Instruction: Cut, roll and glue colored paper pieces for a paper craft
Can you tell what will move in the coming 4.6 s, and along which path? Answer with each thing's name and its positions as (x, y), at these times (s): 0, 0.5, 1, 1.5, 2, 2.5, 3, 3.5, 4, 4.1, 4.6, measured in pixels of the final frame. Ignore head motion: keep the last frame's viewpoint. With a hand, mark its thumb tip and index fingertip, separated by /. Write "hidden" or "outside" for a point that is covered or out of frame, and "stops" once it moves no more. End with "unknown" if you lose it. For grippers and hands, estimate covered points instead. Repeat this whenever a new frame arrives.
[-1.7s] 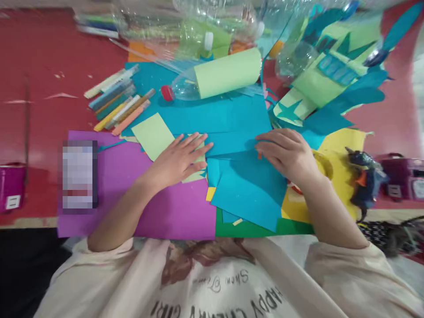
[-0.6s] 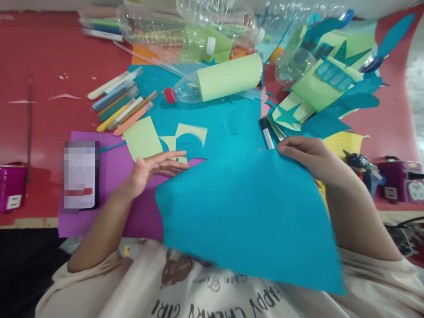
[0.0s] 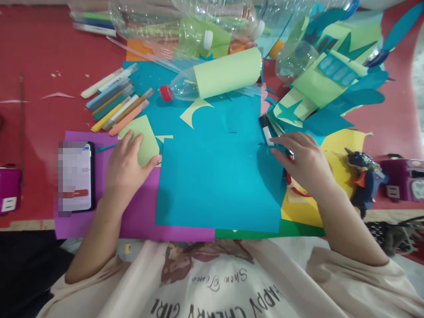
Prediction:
teal paper sheet: (221, 184) (220, 187) (216, 193) stops
light green rounded paper cutout: (142, 141) (136, 142) (141, 162) (163, 137) (228, 152) (233, 135) (219, 138) (215, 134) (214, 145) stops
red and yellow scissors: (295, 172) (295, 172) (295, 172) (295, 172) (295, 172) (295, 172) (295, 172) (295, 172) (295, 172) (295, 172) (298, 155)
peach marker: (129, 117) (129, 117) (138, 123) stops
left hand: (160, 154)/(147, 136) (135, 158)/(136, 159) (133, 183)/(135, 184) (138, 143)/(145, 141) (226, 184)/(225, 188) (225, 158)/(229, 147) (214, 143)/(215, 130) (209, 142)/(194, 108) (213, 151)/(214, 134) (212, 152)/(212, 135) (213, 158)/(214, 138)
right hand: (267, 150)/(265, 143) (237, 188)/(230, 165) (233, 194)/(225, 172) (221, 183)/(214, 173) (235, 136)/(228, 142) (241, 129)/(229, 135) (220, 154)/(210, 148) (227, 147)/(222, 140) (249, 160)/(247, 134) (264, 165)/(258, 147) (292, 167)/(294, 147)

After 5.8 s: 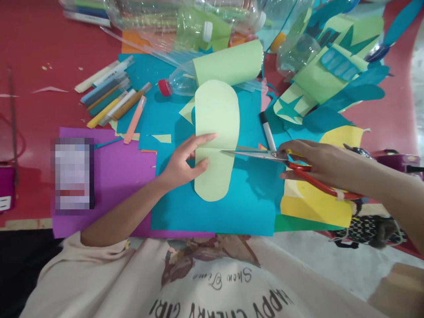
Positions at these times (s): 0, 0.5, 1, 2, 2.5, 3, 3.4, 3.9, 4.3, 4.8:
red and yellow scissors: (288, 159) (282, 158) (281, 158) (282, 157) (284, 157) (277, 160) (277, 160) (277, 159) (272, 160) (273, 160)
left hand: (208, 159)/(217, 138) (208, 161)/(218, 139) (208, 161)/(218, 139) (213, 162)/(216, 134) (215, 165)/(217, 129) (215, 167)/(219, 132) stops
right hand: (278, 172)/(274, 158) (274, 173)/(268, 156) (274, 172)/(265, 154) (275, 172)/(266, 155) (275, 172)/(267, 152) (269, 175)/(260, 153) (273, 173)/(260, 155) (266, 173)/(259, 155) (262, 174)/(254, 155) (265, 174)/(256, 153)

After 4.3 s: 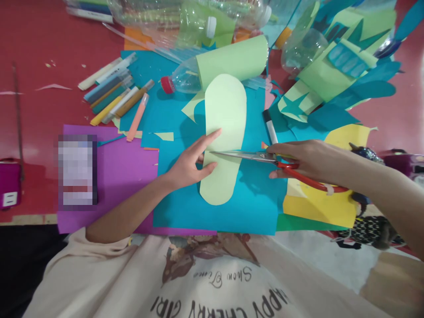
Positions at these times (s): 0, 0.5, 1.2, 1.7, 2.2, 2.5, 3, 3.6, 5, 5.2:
teal paper sheet: (218, 189) (218, 189) (218, 189) (218, 189) (218, 189) (218, 189) (218, 189) (219, 188) (253, 190) (253, 190)
light green rounded paper cutout: (223, 141) (222, 142) (223, 140) (222, 141) (223, 143) (211, 144) (208, 151) (177, 148) (200, 156) (209, 158)
light green arch-shaped paper piece: hidden hidden hidden hidden hidden hidden (210, 111) (190, 114) (181, 121) (181, 121)
red and yellow scissors: (276, 159) (276, 159) (272, 159) (272, 158) (271, 159) (281, 153) (311, 151) (315, 151) stops
white marker with black tip: (270, 129) (270, 129) (270, 129) (270, 129) (270, 129) (270, 129) (270, 129) (270, 129) (272, 116) (266, 113)
black marker cap: (267, 116) (267, 116) (267, 116) (267, 116) (267, 116) (267, 116) (267, 116) (267, 116) (261, 103) (254, 103)
left hand: (217, 164)/(223, 131) (216, 163)/(224, 129) (216, 163)/(225, 129) (215, 163)/(224, 129) (216, 164)/(225, 129) (207, 148)/(209, 119) (198, 135)/(199, 122) (170, 129)/(175, 129) (224, 185)/(234, 176) (226, 206)/(235, 179)
right hand: (266, 173)/(257, 154) (268, 173)/(259, 151) (262, 173)/(258, 159) (265, 173)/(258, 159) (259, 172)/(258, 160) (271, 159)/(276, 150) (309, 160)/(315, 144) (241, 167)/(245, 145) (270, 121)/(263, 116) (260, 120)/(254, 115)

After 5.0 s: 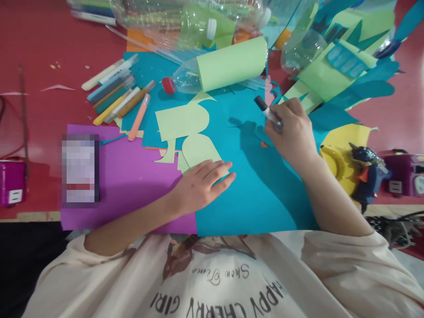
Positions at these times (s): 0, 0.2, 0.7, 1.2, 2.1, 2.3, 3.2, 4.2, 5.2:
light green rounded paper cutout: (200, 155) (208, 158) (213, 156) (213, 157) (209, 140) stops
white marker with black tip: (271, 116) (265, 113) (253, 118) (254, 116) (272, 124) (255, 152) (249, 158) (265, 148) (259, 150)
black marker cap: (260, 103) (254, 103) (241, 110) (244, 109) (238, 112) stops
left hand: (224, 184)/(234, 175) (226, 205)/(235, 178) (221, 203)/(235, 180) (221, 205)/(234, 181) (227, 183)/(227, 160) stops
right hand: (269, 121)/(262, 116) (260, 120)/(254, 115) (243, 117)/(244, 120) (244, 112)/(250, 125) (257, 115)/(261, 124) (234, 148)/(235, 148) (231, 161)/(221, 152) (252, 141)/(238, 142) (236, 150)/(239, 153)

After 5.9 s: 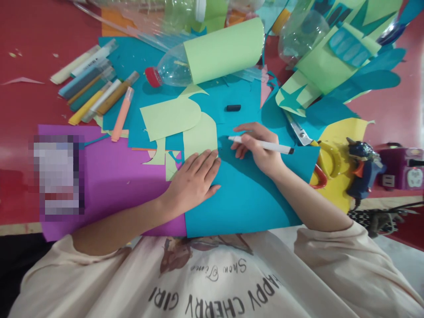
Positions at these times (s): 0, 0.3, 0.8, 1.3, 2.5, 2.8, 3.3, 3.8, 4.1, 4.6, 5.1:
teal paper sheet: (246, 189) (246, 189) (246, 189) (246, 189) (246, 189) (246, 189) (246, 189) (246, 189) (245, 192) (246, 183) (239, 195)
light green rounded paper cutout: (200, 138) (200, 138) (200, 138) (200, 138) (200, 138) (200, 138) (200, 138) (203, 140) (188, 135) (174, 165) (174, 165)
white marker with black tip: (261, 144) (260, 113) (254, 130) (238, 151) (240, 155) (240, 158) (215, 126) (178, 99) stops
black marker cap: (233, 108) (233, 108) (224, 130) (210, 155) (205, 159) (205, 161) (180, 134) (155, 110) stops
left hand: (220, 184)/(221, 159) (219, 180)/(219, 161) (214, 168)/(218, 161) (211, 161)/(209, 151) (207, 164)/(204, 160) (208, 167)/(204, 169) (183, 137)/(178, 133) (207, 166)/(216, 144) (195, 149)/(199, 140) (191, 149)/(189, 152) (230, 142)/(233, 151)
right hand: (239, 136)/(233, 140) (238, 118)/(243, 114) (228, 133)/(235, 128) (216, 161)/(219, 149) (230, 155)/(228, 154) (229, 162)/(229, 160) (225, 153)/(226, 135) (225, 155)/(229, 154) (234, 157)/(232, 161) (250, 143)/(254, 149) (215, 143)/(223, 141)

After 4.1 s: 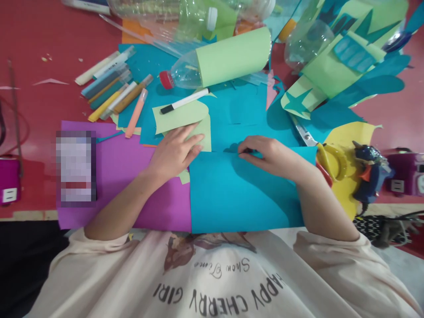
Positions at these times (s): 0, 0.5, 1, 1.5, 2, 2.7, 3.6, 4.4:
teal paper sheet: (249, 190) (252, 181) (245, 192) (260, 181) (241, 179) (238, 181) (239, 183) (241, 186)
light green rounded paper cutout: (196, 133) (182, 161) (182, 161) (182, 161) hidden hidden hidden hidden
left hand: (202, 146)/(206, 139) (199, 145)/(196, 149) (235, 141)/(238, 149) (225, 119)/(219, 136) (217, 140)/(205, 144) (212, 136)/(189, 151) (211, 137)/(187, 153) (201, 136)/(192, 151)
right hand: (239, 156)/(237, 160) (255, 141)/(259, 148) (223, 138)/(229, 138) (219, 122)/(227, 127) (227, 140)/(224, 136) (235, 145)/(236, 144) (237, 145)/(246, 152) (239, 146)/(247, 153)

